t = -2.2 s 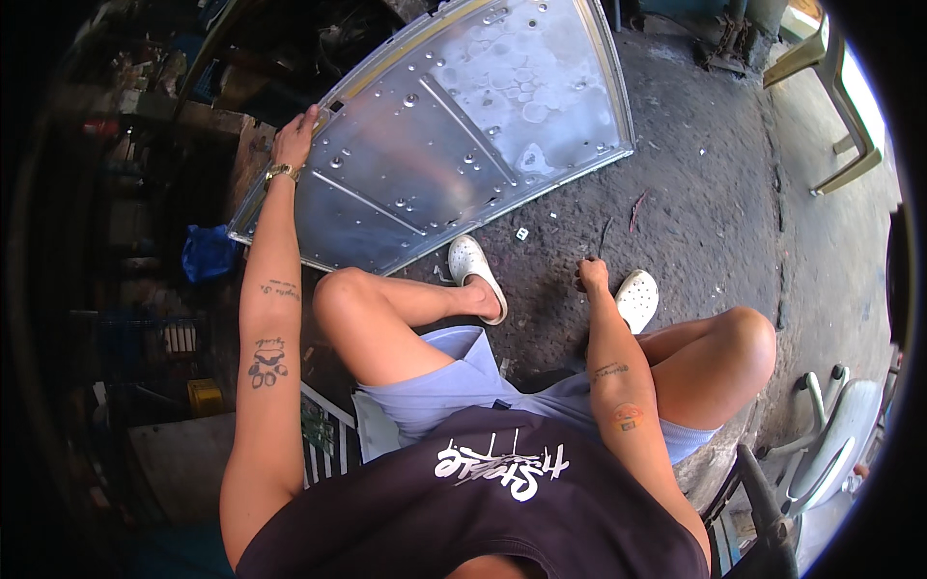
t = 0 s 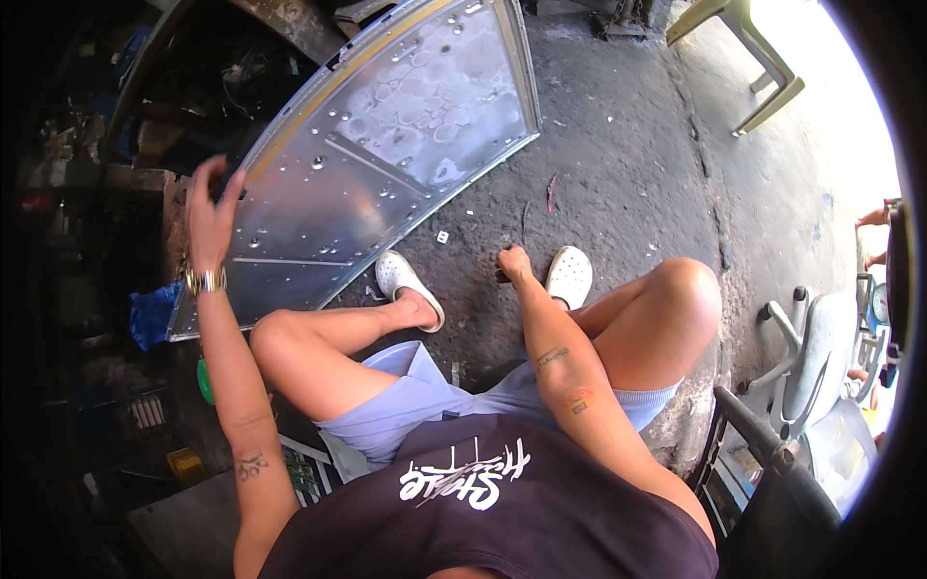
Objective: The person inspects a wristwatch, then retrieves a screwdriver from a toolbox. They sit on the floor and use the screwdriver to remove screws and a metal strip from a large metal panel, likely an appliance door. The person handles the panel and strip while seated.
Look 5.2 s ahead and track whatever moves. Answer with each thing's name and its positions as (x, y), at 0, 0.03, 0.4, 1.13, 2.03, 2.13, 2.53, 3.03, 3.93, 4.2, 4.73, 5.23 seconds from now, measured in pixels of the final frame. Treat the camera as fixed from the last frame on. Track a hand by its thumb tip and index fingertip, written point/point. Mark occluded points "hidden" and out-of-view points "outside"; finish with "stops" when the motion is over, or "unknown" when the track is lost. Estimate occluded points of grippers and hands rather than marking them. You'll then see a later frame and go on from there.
large silver metal panel: (369, 171) (370, 172) (375, 159) (380, 138) (403, 84) (404, 79) (405, 80) (406, 83) (374, 137) (370, 150) (373, 148) (370, 157)
left hand: (239, 176)/(221, 160) (254, 157)/(235, 138) (370, 44)/(338, 30) (320, 51)/(298, 52) (352, 49)/(303, 52) (357, 46)/(308, 50) (355, 55)/(308, 52) (366, 49)/(313, 46) (375, 46)/(325, 41) (377, 42)/(336, 34) stops
right hand: (502, 256)/(498, 257) (501, 253)/(496, 252) (490, 190)/(488, 194) (525, 210)/(518, 206) outside outside outside (495, 6)/outside outside (569, 50)/(570, 63) (532, 108)/(537, 117) (631, 181)/(641, 186)

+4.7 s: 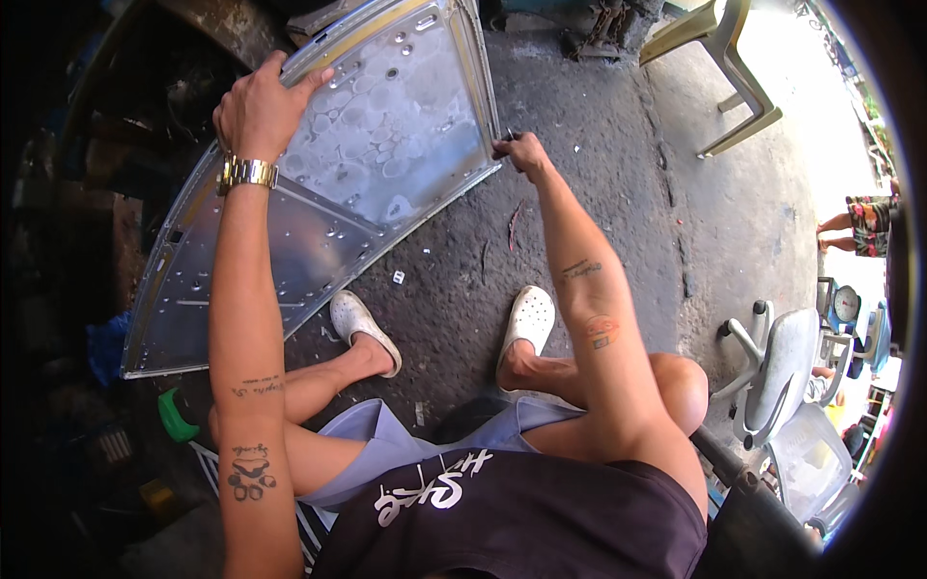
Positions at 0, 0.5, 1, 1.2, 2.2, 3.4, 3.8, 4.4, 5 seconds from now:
large silver metal panel: (322, 200) (318, 208) (327, 206) (328, 205) (330, 188) (326, 188) (310, 198) (325, 206) (267, 256)
white cigarette: hidden hidden (648, 230) (628, 222) hidden hidden (735, 314) (746, 398) hidden
left hand: (331, 72)/(282, 55) (332, 69)/(284, 50) (330, 67)/(281, 46) (326, 68)/(280, 46) (270, 71)/(232, 58) (301, 67)/(252, 51) (314, 65)/(264, 46) (325, 61)/(280, 35) (401, 61)/(376, 42)
right hand: (495, 141)/(499, 150) (598, 222)/(607, 226) (636, 248)/(645, 248) (614, 234)/(623, 231) (493, 156)/(491, 161) (521, 149)/(518, 154) (748, 322)/(742, 316) (727, 421)/(733, 409) unknown

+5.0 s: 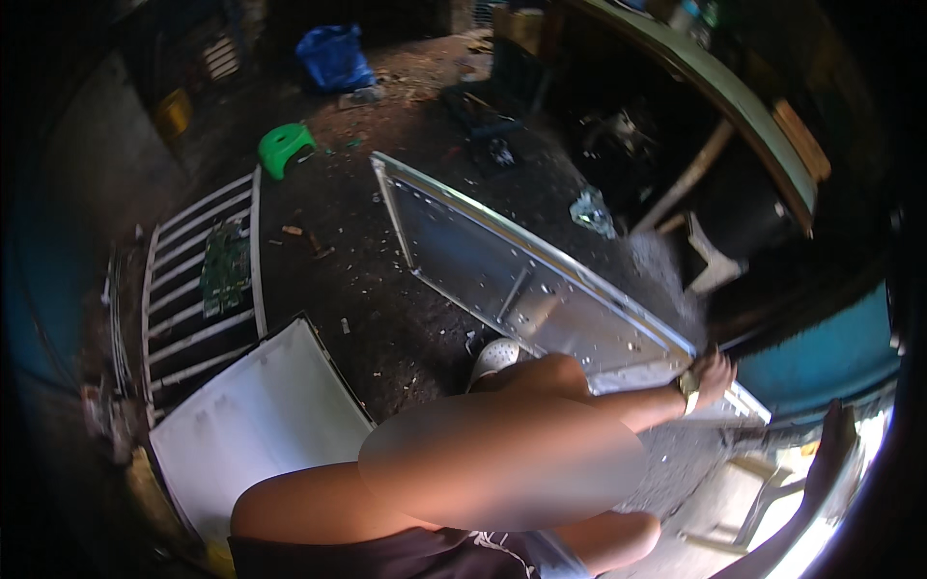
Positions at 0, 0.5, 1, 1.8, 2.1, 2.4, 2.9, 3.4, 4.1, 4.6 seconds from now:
large silver metal panel: (536, 297) (546, 294) (541, 303) (618, 354) (619, 347) (645, 369) (642, 372) (657, 368) stops
white cigarette: hidden hidden (806, 358) (631, 479) (622, 465) (661, 459) hidden hidden hidden (712, 397)
left hand: (710, 380)/(719, 359) (734, 391)/(730, 385) (730, 392)/(731, 376) (702, 317)/(704, 273) (699, 299)/(696, 266) (701, 319)/(702, 271) (704, 342)/(709, 293) (708, 351)/(710, 326) (711, 358)/(713, 332) (707, 353)/(715, 312)
right hand: (835, 405)/(832, 411) outside (791, 376)/(791, 374) (623, 488)/(627, 478) (617, 470)/(616, 464) (659, 435)/(652, 435) (744, 407)/(752, 396) (742, 403)/(747, 393) (698, 409)/(705, 405) (722, 397)/(708, 400)

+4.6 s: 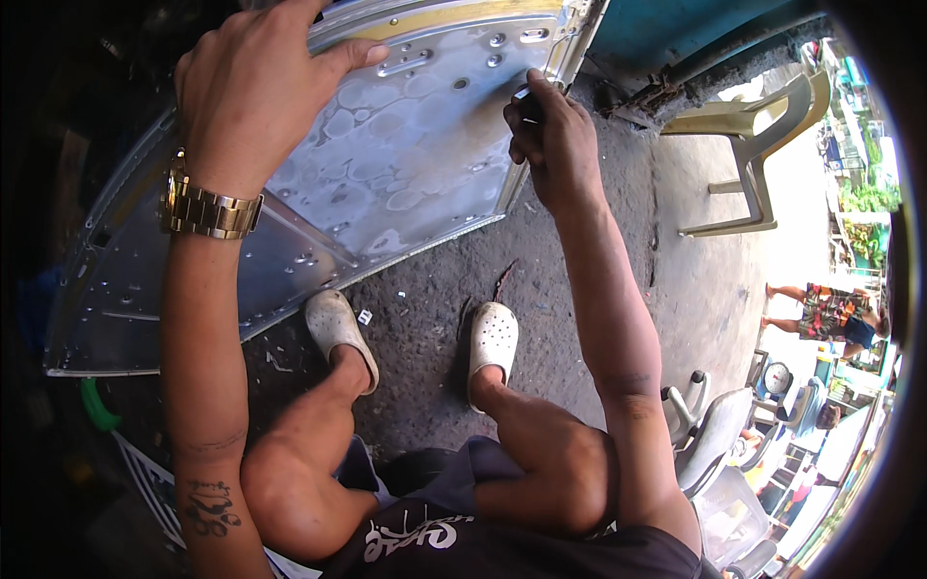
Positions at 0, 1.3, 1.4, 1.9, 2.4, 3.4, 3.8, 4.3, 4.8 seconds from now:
large silver metal panel: (311, 203) (302, 190) (304, 192) (299, 194) (297, 193) (306, 201) (299, 209) (313, 210) (320, 260)
long thin metal strip: hidden (536, 208) (539, 205) (588, 72) (537, 200) (523, 178) (591, 447) (602, 368) (815, 449)
white cigarette: (521, 93) hidden hidden hidden hidden hidden hidden (628, 424) (782, 485)
left hand: (377, 52)/outside (340, 37)/outside (338, 39)/outside (357, 41)/(299, 4) (353, 44)/(294, 1) (368, 24)/(328, 12) (354, 14)/outside (407, 73)/(358, 27) (469, 178)/(407, 122)
right hand: (540, 74)/(519, 102) (543, 260)/(548, 270) (561, 257)/(563, 259) (621, 107)/(632, 132) (564, 235)/(557, 243) (535, 189)/(526, 203) (541, 410)/(542, 407) (629, 439)/(628, 429) (771, 499)/(781, 476)

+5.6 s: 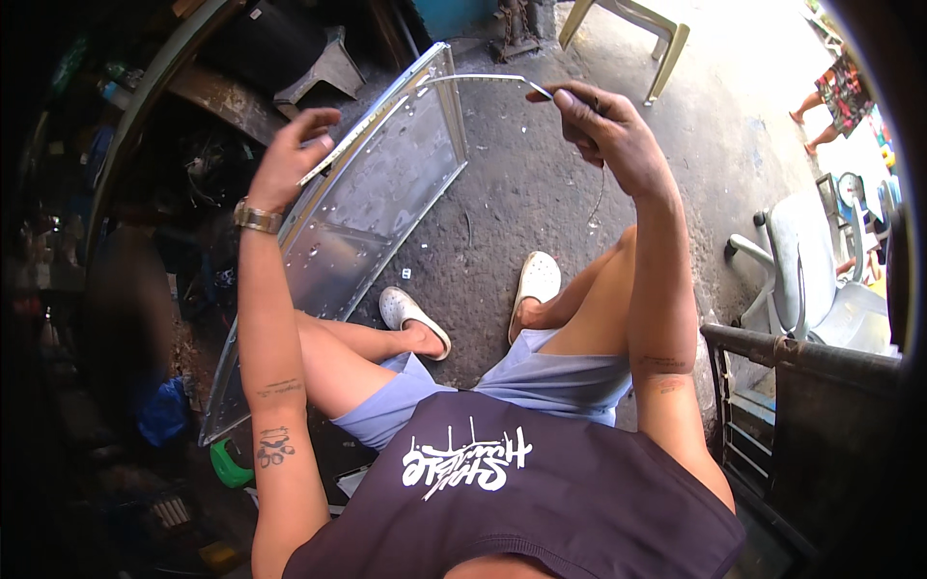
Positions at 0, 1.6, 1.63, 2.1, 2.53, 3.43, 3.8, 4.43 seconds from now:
large silver metal panel: (348, 217) (336, 233) stops
long thin metal strip: (427, 83) (429, 208) (429, 207) (434, 215) (441, 196) (474, 211) (467, 226) (467, 210)
white cigarette: (539, 90) (458, 185) (460, 184) (468, 175) (471, 178) hidden hidden hidden
left hand: (337, 134)/(340, 113) (427, 271)/(448, 290) (431, 272)/(452, 291) (412, 263)/(460, 287) (461, 273)/(422, 234) (486, 299)/(443, 236) (466, 275)/(456, 252) (458, 269)/(469, 276)
right hand: (560, 98)/(536, 99) (477, 185)/(463, 192) (477, 184)/(462, 190) (486, 175)/(467, 178) (487, 178)/(467, 181) (464, 238)/(460, 210) (458, 222)/(465, 208) (468, 204)/(466, 205)

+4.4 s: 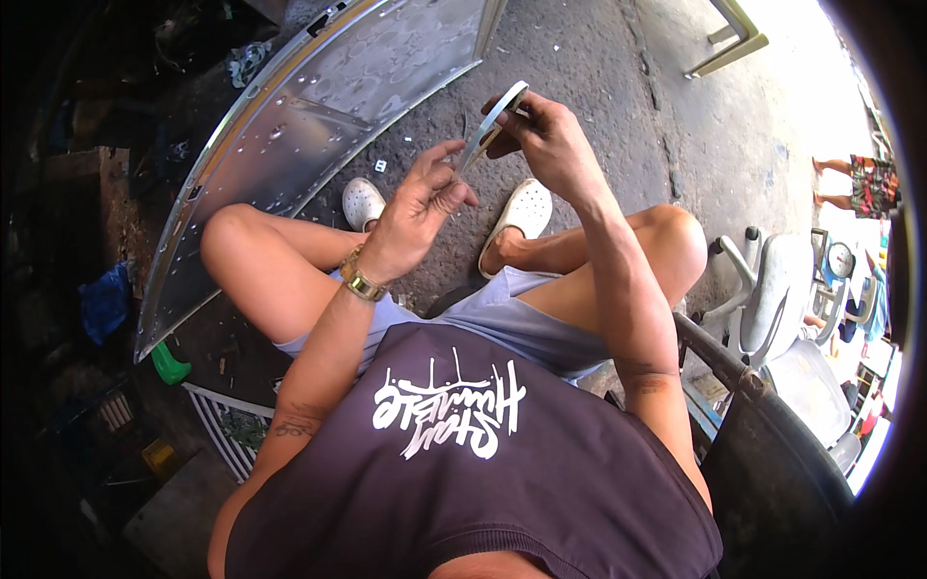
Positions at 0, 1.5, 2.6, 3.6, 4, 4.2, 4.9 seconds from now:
long thin metal strip: (492, 119) (496, 132) (490, 156) (480, 152) (481, 179) (480, 181) (404, 161)
white cigarette: hidden hidden (519, 99) (544, 94) hidden hidden hidden
left hand: (463, 191)/(471, 199) (484, 196)/(489, 210) (480, 213)/(491, 234) (458, 196)/(469, 216) (460, 220)/(470, 219) (462, 222)/(464, 217) (399, 139)/(440, 140)
right hand: (495, 112)/(489, 112) (505, 105)/(485, 79) (499, 104)/(492, 118) (520, 99)/(508, 108) (507, 113)/(506, 137) (506, 105)/(501, 131) (443, 231)/(410, 198)

